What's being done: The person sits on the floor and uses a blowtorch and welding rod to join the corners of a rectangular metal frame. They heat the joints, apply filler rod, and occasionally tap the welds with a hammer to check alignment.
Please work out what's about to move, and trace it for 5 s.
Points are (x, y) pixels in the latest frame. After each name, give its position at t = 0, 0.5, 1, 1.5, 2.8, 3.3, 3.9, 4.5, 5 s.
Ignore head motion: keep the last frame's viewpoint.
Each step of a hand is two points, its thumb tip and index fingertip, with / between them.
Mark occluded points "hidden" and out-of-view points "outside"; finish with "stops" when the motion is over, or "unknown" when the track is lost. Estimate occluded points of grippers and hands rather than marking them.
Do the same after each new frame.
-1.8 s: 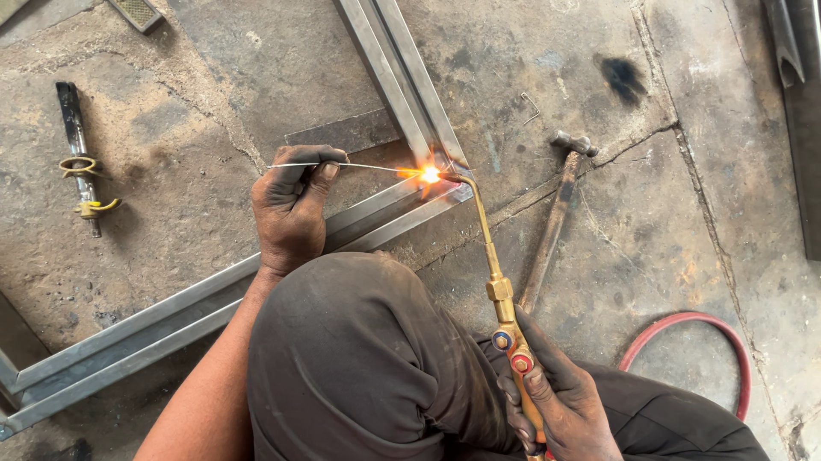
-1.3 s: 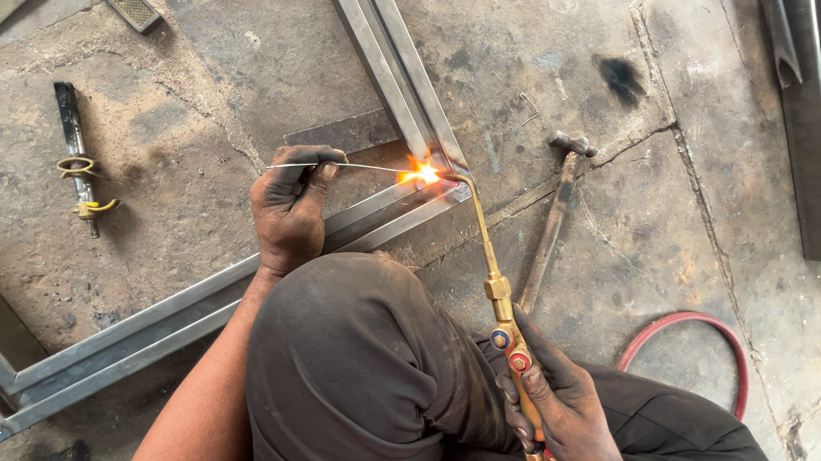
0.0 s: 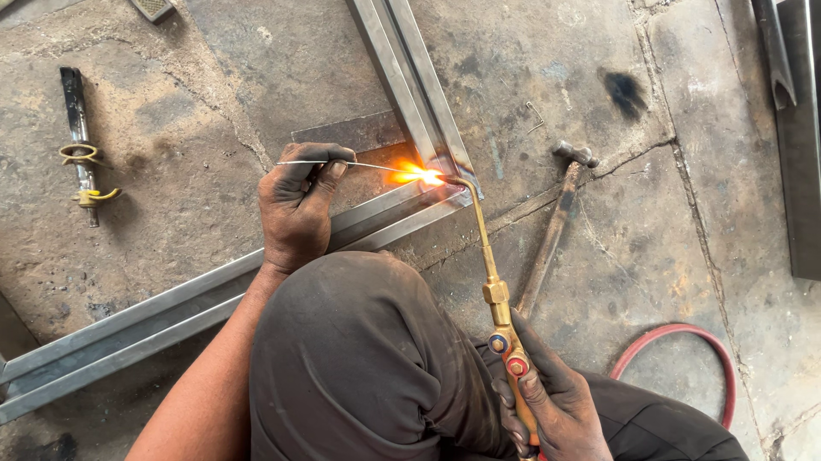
brass gas welding torch: (500, 312) (500, 312) (499, 311) (506, 311) (527, 299) stops
thin welding filler rod: (346, 163) (346, 163) (347, 163) (343, 159) (245, 243) stops
left hand: (342, 164)/(346, 158) (342, 165)/(346, 157) (343, 165)/(349, 159) (333, 162)/(344, 159) (326, 241)/(300, 235) (329, 244)/(300, 230) stops
right hand: (523, 370)/(512, 324) (523, 368)/(511, 324) (518, 364)/(509, 316) (526, 370)/(515, 321) (549, 365)/(546, 311) (541, 360)/(538, 304) (547, 364)/(546, 310) (545, 362)/(536, 297) (541, 364)/(533, 304)

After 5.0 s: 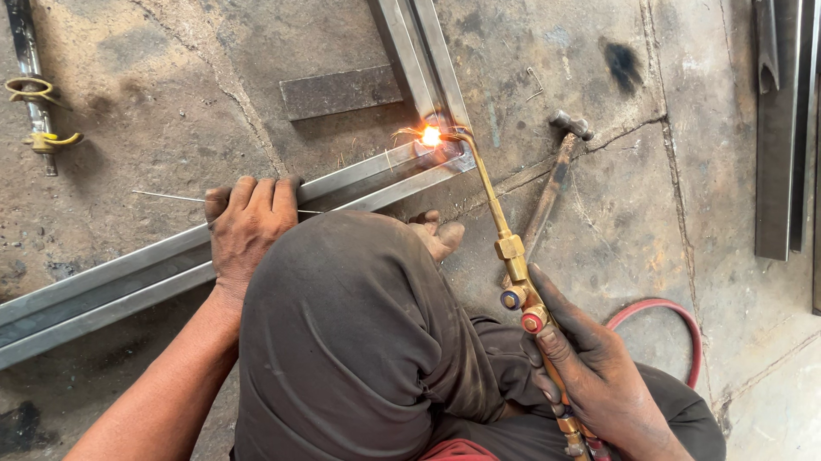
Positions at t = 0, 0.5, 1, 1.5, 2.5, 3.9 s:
brass gas welding torch: (517, 268) (519, 271) (553, 255) (710, 198) (682, 192) (682, 192)
thin welding filler rod: (223, 201) (224, 202) (224, 204) (257, 186) (279, 186) (277, 176)
wooden-handled hammer: (550, 191) (550, 191) (550, 191) (550, 191) (550, 191) (509, 180)
left hand: (313, 204)/(284, 185) (311, 204)/(285, 186) (306, 205)/(284, 179) (330, 201)/(315, 167) (345, 205)/(328, 160) (362, 210)/(337, 161)
right hand: (535, 331)/(528, 273) (538, 333)/(529, 273) (571, 328)/(562, 275) (700, 247)/(751, 202) (540, 259)/(581, 237) (522, 239)/(551, 186)

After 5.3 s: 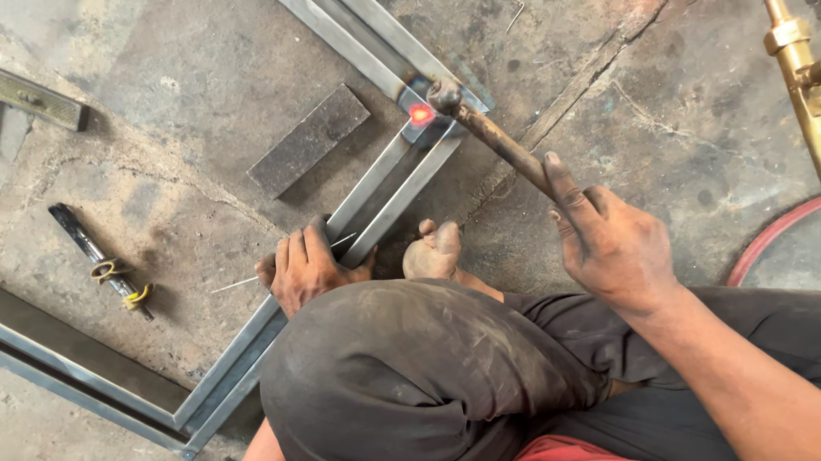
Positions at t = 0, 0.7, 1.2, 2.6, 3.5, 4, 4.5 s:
thin welding filler rod: (277, 270) (275, 266) (276, 269) (286, 288) (290, 284) (285, 221) (230, 153)
wooden-handled hammer: (516, 156) (497, 152) (486, 153) (537, 166) (470, 190) (601, 135) (580, 154)
dark rectangular metal block: (308, 141) (308, 141) (308, 141) (308, 141) (308, 141) (308, 141) (287, 184)
left hand: (373, 250)/(322, 220) (373, 251)/(319, 216) (373, 253)/(321, 224) (376, 291)/(329, 260) (372, 287)/(332, 254) (394, 222)/(340, 172) (299, 156)/(307, 156)
right hand: (562, 219)/(552, 156) (545, 214)/(536, 157) (545, 215)/(532, 153) (572, 201)/(590, 147) (547, 215)/(541, 169) (602, 150)/(617, 132) (582, 187)/(623, 115)

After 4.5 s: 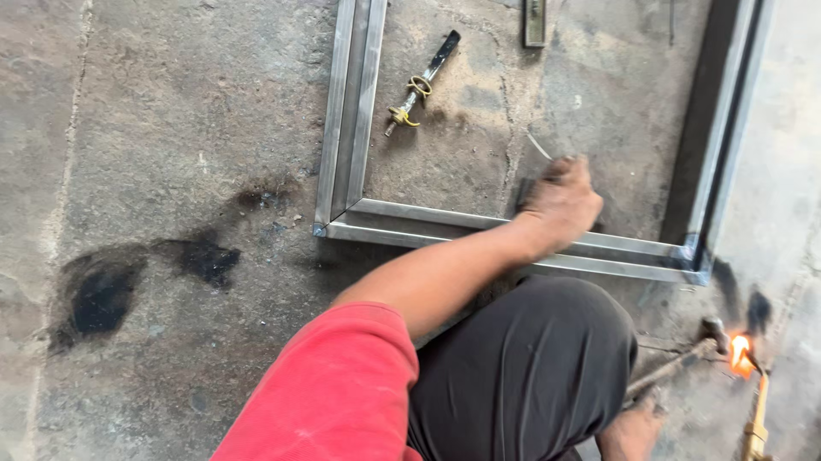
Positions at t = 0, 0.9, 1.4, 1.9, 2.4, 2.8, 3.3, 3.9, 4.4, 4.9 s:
brass gas welding torch: (758, 429) (758, 429) (758, 429) (758, 429) (758, 429) (758, 429) (758, 429) (727, 355) (684, 439) (546, 359)
thin welding filler rod: (544, 152) hidden hidden hidden (353, 109) (249, 110) (234, 170) hidden hidden hidden
dark rectangular metal block: (529, 196) (419, 146) (419, 146) (419, 146) (418, 151) (392, 154) (384, 145) stops
rectangular steel frame: (507, 241) (507, 241) (507, 241) (507, 241) (480, 240) (457, 241) (482, 235) stops
left hand: (575, 205)/(570, 207) (179, 369)/(150, 341) (176, 353)/(138, 346) (307, 151)/(268, 127) (375, 138)/(317, 81) (347, 134)/(288, 72) (330, 202)/(285, 153) (176, 208)/(127, 182) outside unknown
right hand: (599, 386)/(656, 379) (553, 390)/(569, 410) (463, 419)/(496, 422) (521, 306)/(537, 299) (440, 166)/(434, 130) (413, 179)/(418, 135) (650, 397)/(699, 385) (716, 413)/(728, 394) outside outside

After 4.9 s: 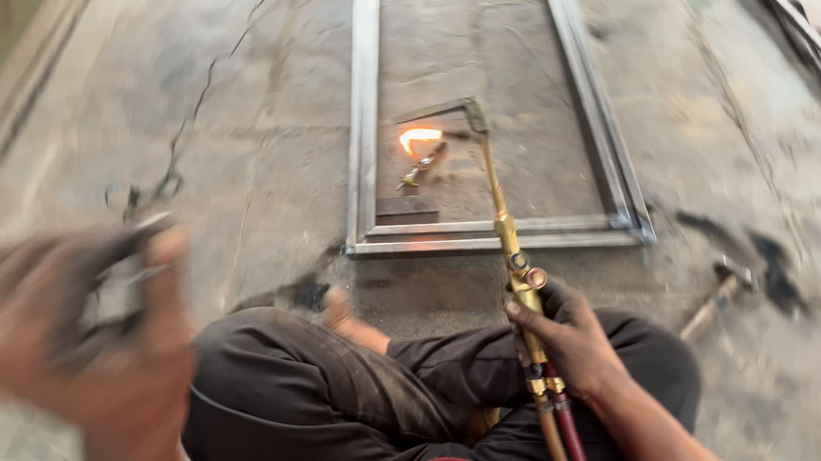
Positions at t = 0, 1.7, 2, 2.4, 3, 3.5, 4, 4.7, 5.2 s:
brass gas welding torch: (509, 243) (380, 318) (380, 318) (380, 318) (380, 318) (380, 318) (380, 318) (378, 320) (391, 318)
thin welding filler rod: hidden (335, 243) (339, 237) (328, 242) (325, 247) (329, 246) (345, 223) (267, 178) (319, 218)
wooden-handled hammer: (708, 307) hidden (452, 202) (454, 154) (447, 204) (438, 221) (453, 239) (445, 285) (445, 285)
left hand: (204, 215)/(183, 214) (372, 241)/(353, 235) (365, 222)/(353, 231) (362, 221)/(353, 233) (372, 239)/(354, 234) (373, 237)/(351, 232) (358, 220)/(340, 228) (314, 169)/(301, 160) (319, 203)/(308, 210)
right hand: (505, 308)/(503, 293) (629, 209)/(641, 208) (455, 207)/(446, 187) (440, 165)/(438, 147) (435, 204)/(424, 181) (438, 213)/(416, 199) (442, 237)/(432, 221) (365, 323)/(366, 303) (447, 289)/(446, 285)

